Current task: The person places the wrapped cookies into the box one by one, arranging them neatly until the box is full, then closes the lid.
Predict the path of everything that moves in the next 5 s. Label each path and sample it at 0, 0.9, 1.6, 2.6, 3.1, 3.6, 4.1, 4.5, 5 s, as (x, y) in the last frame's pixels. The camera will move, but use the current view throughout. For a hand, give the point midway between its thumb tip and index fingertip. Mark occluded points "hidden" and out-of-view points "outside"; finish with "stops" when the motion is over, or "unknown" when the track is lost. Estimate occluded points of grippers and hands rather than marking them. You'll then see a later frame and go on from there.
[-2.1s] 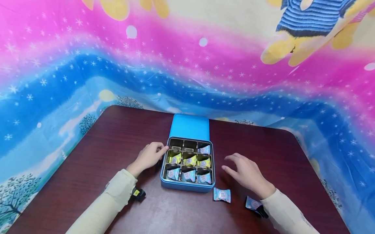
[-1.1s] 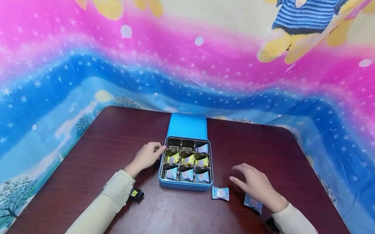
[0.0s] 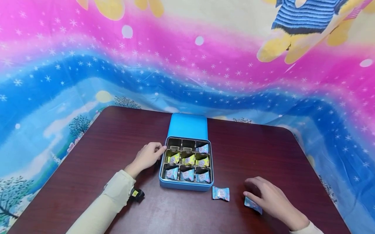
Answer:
blue wrapped cookie: (254, 204) (254, 204) (252, 199) (244, 191) (240, 186) (237, 182) (235, 179) (233, 176) (230, 172)
right hand: (246, 189) (253, 203) (257, 204) (247, 195) (244, 191) (242, 186) (240, 183) (238, 179) (236, 175)

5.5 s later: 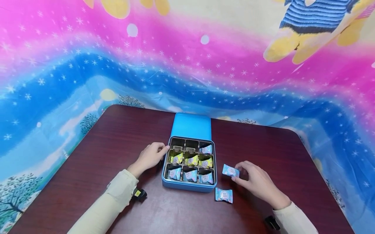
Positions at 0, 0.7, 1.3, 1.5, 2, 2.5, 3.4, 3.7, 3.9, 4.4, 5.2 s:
blue wrapped cookie: (231, 172) (227, 168) (224, 165) (223, 165) (220, 163) (218, 161) (212, 156) (209, 153) (208, 152) (205, 149) (199, 148)
right hand: (236, 175) (232, 171) (229, 169) (228, 168) (225, 167) (223, 165) (217, 159) (214, 156) (213, 155) (209, 151) (202, 148)

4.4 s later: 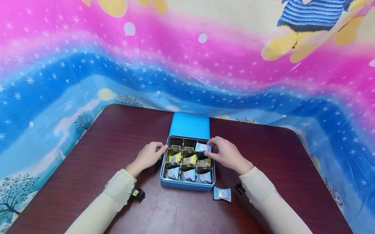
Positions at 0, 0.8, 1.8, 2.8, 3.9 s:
blue wrapped cookie: (203, 148) (197, 147) (194, 146) (191, 147) (191, 147)
right hand: (208, 150) (201, 148) (198, 146) (195, 147) (199, 147)

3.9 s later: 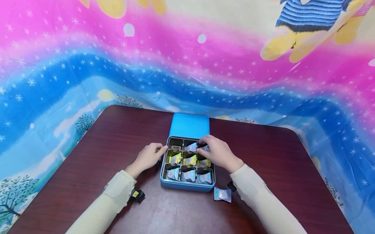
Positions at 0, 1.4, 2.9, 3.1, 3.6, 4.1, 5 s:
right hand: (199, 147) (208, 155) (217, 164) (219, 165) (221, 168) (223, 171) (226, 178)

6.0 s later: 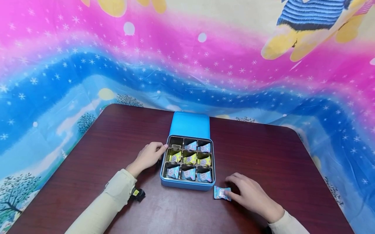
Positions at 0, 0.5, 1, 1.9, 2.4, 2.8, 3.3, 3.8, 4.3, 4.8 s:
blue wrapped cookie: (222, 193) (223, 193) (222, 192) (225, 190) (227, 188) (229, 184) (229, 180) (229, 175) (226, 171) (223, 168)
right hand: (227, 187) (227, 192) (228, 194) (230, 191) (231, 189) (234, 185) (234, 182) (234, 177) (231, 173) (227, 170)

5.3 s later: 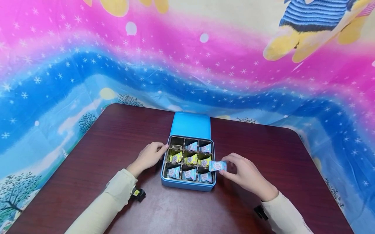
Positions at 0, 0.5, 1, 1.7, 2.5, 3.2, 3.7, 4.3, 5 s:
blue wrapped cookie: (218, 166) (213, 162) (209, 159) (205, 156) (198, 152) (193, 148) (190, 146) (187, 144) (182, 142)
right hand: (222, 168) (217, 164) (213, 161) (210, 157) (202, 152) (197, 148) (194, 146) (190, 144) (185, 143)

